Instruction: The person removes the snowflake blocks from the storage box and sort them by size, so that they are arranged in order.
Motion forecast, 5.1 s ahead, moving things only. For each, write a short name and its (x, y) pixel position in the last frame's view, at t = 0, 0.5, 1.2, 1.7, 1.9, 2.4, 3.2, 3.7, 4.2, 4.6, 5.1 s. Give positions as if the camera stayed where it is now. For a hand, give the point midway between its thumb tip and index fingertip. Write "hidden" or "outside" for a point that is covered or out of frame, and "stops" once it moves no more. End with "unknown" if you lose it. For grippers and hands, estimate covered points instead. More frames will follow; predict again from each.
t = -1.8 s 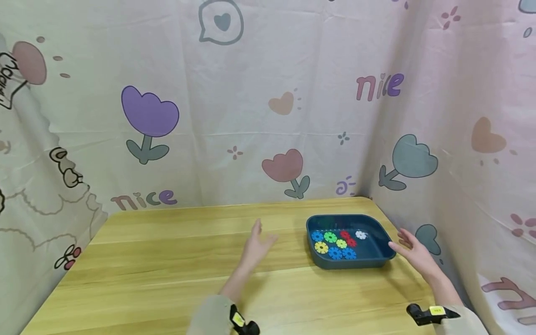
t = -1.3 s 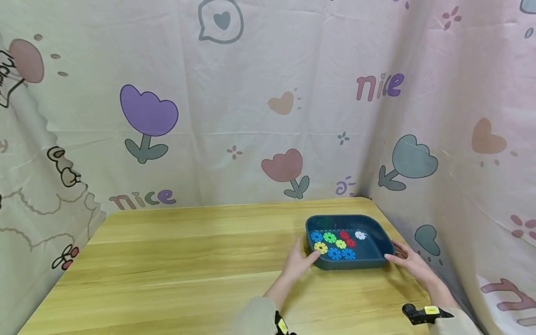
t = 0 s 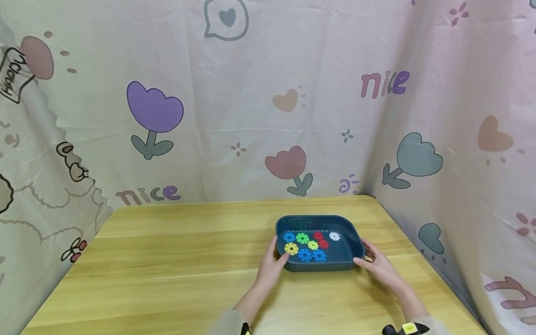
dark teal storage box: (320, 243) (299, 249) (267, 266) (255, 273) (252, 276) (244, 281) stops
large blue snowflake block: (319, 256) (300, 262) (271, 279) (259, 288) (257, 291) (249, 298) (246, 299) (246, 299) (245, 299) (246, 298) (263, 263)
large blue snowflake block: (305, 255) (285, 262) (255, 280) (242, 288) (239, 291) (231, 298) stops
large yellow snowflake block: (291, 248) (271, 256) (240, 274) (227, 282) (224, 283) (216, 290) stops
large green snowflake block: (302, 238) (283, 244) (255, 259) (244, 266) (242, 268) (234, 273) stops
large blue snowflake block: (289, 237) (269, 243) (240, 259) (228, 266) (225, 267) (217, 273) stops
left hand: (276, 246) (254, 255) (217, 274) (203, 283) (201, 285) (190, 293) (188, 289) (190, 292) stops
right hand: (356, 251) (335, 256) (307, 271) (297, 280) (295, 283) (289, 288) (252, 274) (242, 297) (241, 303) (242, 297) (260, 263)

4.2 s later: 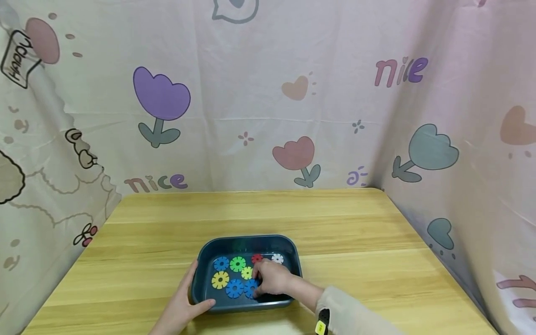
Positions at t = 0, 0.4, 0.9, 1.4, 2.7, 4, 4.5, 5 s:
large blue snowflake block: (251, 288) (253, 288) (270, 255) (315, 252) (311, 274) stops
right hand: (247, 292) (248, 287) (267, 255) (312, 254) (312, 262) (227, 284) (226, 292) (232, 287)

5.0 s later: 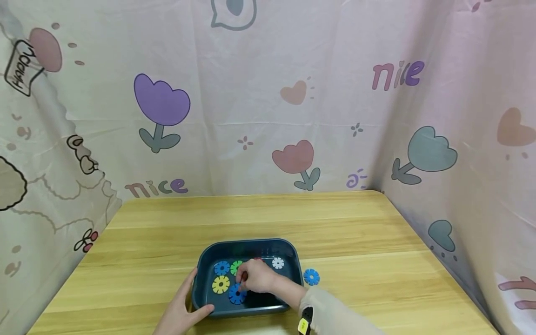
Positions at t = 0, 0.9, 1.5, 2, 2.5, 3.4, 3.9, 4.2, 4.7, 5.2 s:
large blue snowflake block: (237, 293) (298, 247) (329, 270) (328, 275) stops
right hand: (232, 291) (296, 247) (327, 269) (327, 275) (327, 270) (257, 251) (221, 275) (213, 284) (213, 288) (215, 288)

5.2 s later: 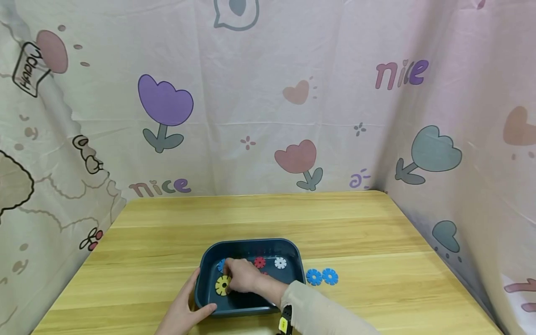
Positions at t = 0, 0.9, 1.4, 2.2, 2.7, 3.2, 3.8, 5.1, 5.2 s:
large yellow snowflake block: (224, 286) (257, 254) (307, 240) (346, 270) (345, 274) stops
right hand: (217, 287) (254, 253) (306, 240) (345, 269) (345, 272) (335, 251) (284, 237) (233, 277) (233, 277)

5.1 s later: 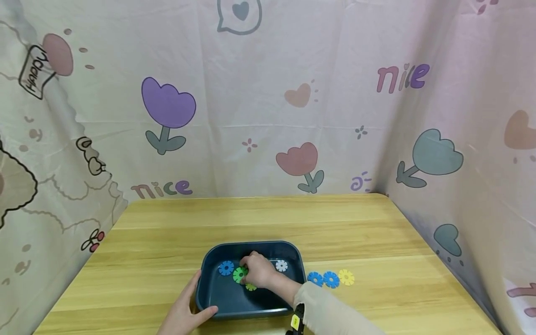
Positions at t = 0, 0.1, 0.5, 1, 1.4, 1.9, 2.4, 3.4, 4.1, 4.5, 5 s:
large green snowflake block: (240, 274) (240, 275) (242, 273) (261, 251) (297, 242) (343, 256) (363, 271) (361, 275) stops
right hand: (234, 279) (234, 279) (234, 274) (255, 250) (293, 241) (339, 255) (362, 272) (356, 260) (309, 235) (273, 238) (230, 260)

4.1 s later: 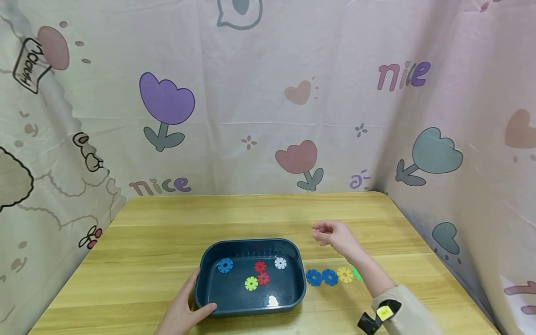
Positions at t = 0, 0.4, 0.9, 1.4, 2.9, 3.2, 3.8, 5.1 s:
large blue snowflake block: (224, 265) (224, 265) (224, 265) (224, 265) (230, 268) (243, 261) (296, 248) (375, 271)
right hand: (309, 233) (272, 236) (229, 258) (215, 265) (223, 269) (236, 260) (291, 245) (375, 271)

